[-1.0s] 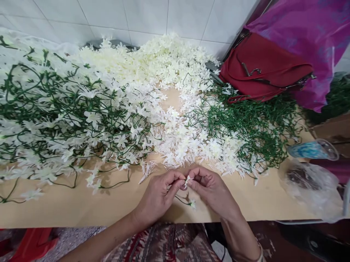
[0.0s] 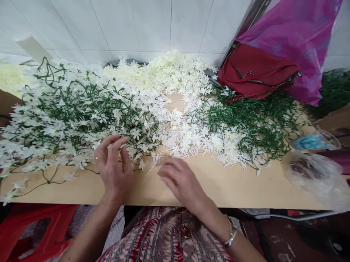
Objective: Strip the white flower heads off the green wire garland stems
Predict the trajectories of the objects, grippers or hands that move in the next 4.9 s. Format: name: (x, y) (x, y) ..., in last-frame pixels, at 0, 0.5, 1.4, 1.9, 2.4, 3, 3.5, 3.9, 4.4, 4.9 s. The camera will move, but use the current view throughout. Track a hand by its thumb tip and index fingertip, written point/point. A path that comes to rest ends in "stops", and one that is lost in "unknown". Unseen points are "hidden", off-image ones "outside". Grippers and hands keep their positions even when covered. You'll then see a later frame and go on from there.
white flower head: hidden hidden hidden hidden hidden hidden (197, 137) (191, 152) (189, 154) (196, 158)
left hand: (125, 148)/(126, 138) (152, 158)/(157, 154) (157, 160)/(164, 153) (156, 170)/(164, 167) (170, 149)/(180, 143) (172, 108)/(176, 111) (199, 139)/(190, 138) (189, 153)/(188, 153) (186, 156)/(188, 156) (164, 145)/(167, 142)
right hand: (162, 176)/(158, 175) (185, 154)/(177, 150) (197, 150)/(189, 144) (195, 150)/(189, 147) (190, 151)/(185, 148) (201, 149)/(196, 148) (208, 149)/(206, 148) (191, 154)/(197, 152) (192, 153)/(191, 154) (197, 157)/(198, 157)

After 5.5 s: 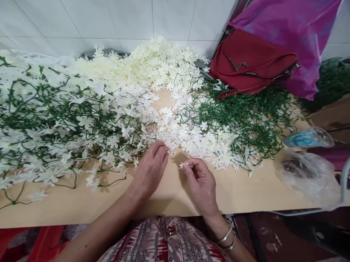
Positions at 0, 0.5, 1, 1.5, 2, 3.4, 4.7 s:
white flower head: (183, 165) (182, 165) (181, 165) (180, 166) (181, 166) (172, 173) (170, 173)
left hand: (167, 153)/(172, 151) (168, 145)/(168, 145) (166, 155)/(166, 154) (179, 130)/(180, 125) (177, 111)/(178, 109) (164, 171)/(166, 172) (166, 174)/(168, 177)
right hand: (185, 165)/(184, 167) (184, 165)/(184, 166) (183, 165)/(182, 167) (182, 165)/(181, 167) (182, 166)/(180, 167) (174, 172)/(175, 172) (170, 172)/(173, 174)

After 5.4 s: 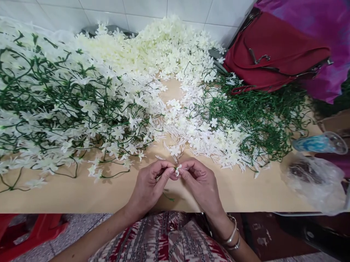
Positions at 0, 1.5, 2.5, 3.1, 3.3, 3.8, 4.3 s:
white flower head: hidden (158, 155) (175, 151) (178, 152) (178, 151) (181, 152) (181, 154)
left hand: (172, 169)/(175, 172) (154, 156)/(153, 153) (178, 151)/(179, 150) (175, 155)/(179, 148) (174, 154)/(177, 149) (173, 155)/(177, 151) (170, 163)/(171, 153)
right hand: (179, 168)/(179, 171) (173, 151)/(168, 152) (181, 152)/(178, 150) (181, 155)/(180, 158) (181, 154)/(179, 158) (181, 153)/(180, 157) (181, 157)/(185, 158)

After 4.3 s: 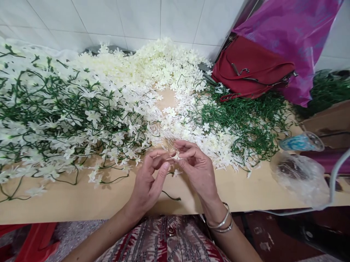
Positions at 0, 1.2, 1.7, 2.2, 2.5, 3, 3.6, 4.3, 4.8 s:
short green wire stem: (166, 193) (170, 173) (167, 175) (161, 172) (160, 173) (162, 177) (165, 177) hidden hidden
white flower head: (177, 173) (179, 177) (171, 190) (157, 195) (157, 196) (166, 194) (175, 185) hidden hidden
white flower head: (176, 156) (180, 165) (177, 161) (178, 160) (177, 161) (175, 164) (175, 160) hidden hidden
left hand: (167, 165)/(167, 155) (168, 158)/(168, 161) (169, 161)/(170, 163) (169, 161)/(170, 164) (170, 163)/(171, 166) (169, 161)/(171, 166) (167, 161)/(169, 161) (109, 155)/(97, 146) (154, 168)/(165, 156)
right hand: (176, 159)/(180, 159) (180, 163)/(180, 163) (175, 161)/(179, 160) (178, 159)/(182, 159) (175, 161)/(179, 162) (173, 161)/(178, 163) (177, 160)/(176, 154) (179, 158)/(177, 154) (159, 168)/(155, 164)

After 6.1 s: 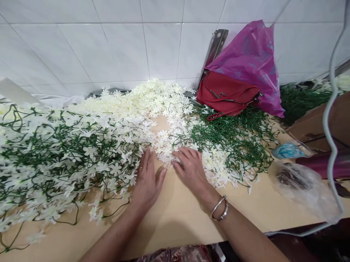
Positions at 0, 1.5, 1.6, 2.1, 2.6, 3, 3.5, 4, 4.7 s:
left hand: (164, 169)/(156, 150) (165, 168)/(169, 161) (164, 167)/(168, 163) (159, 169)/(162, 167) (157, 166)/(155, 159) (156, 167)/(156, 164) (159, 168)/(155, 160) (158, 167)/(159, 166) (164, 171)/(168, 169)
right hand: (174, 160)/(172, 154) (184, 155)/(182, 153) (190, 153)/(186, 149) (175, 161)/(174, 159) (179, 157)/(177, 160) (177, 159)/(173, 159) (176, 161)/(171, 162) (173, 166)/(169, 167) (173, 171)/(174, 176)

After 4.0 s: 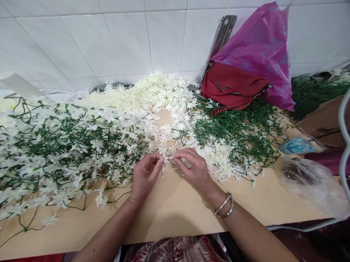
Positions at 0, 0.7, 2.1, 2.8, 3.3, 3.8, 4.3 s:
white flower head: (166, 159) (171, 160) (189, 146) (191, 144) stops
left hand: (161, 159)/(162, 158) (167, 163)/(171, 161) (161, 160)/(166, 156) (166, 136)/(170, 134) (178, 132)/(180, 131) (172, 132)/(174, 132) (181, 134)/(181, 136)
right hand: (176, 158)/(172, 159) (175, 163)/(177, 168) (190, 146)/(192, 148) (194, 144)/(195, 146) stops

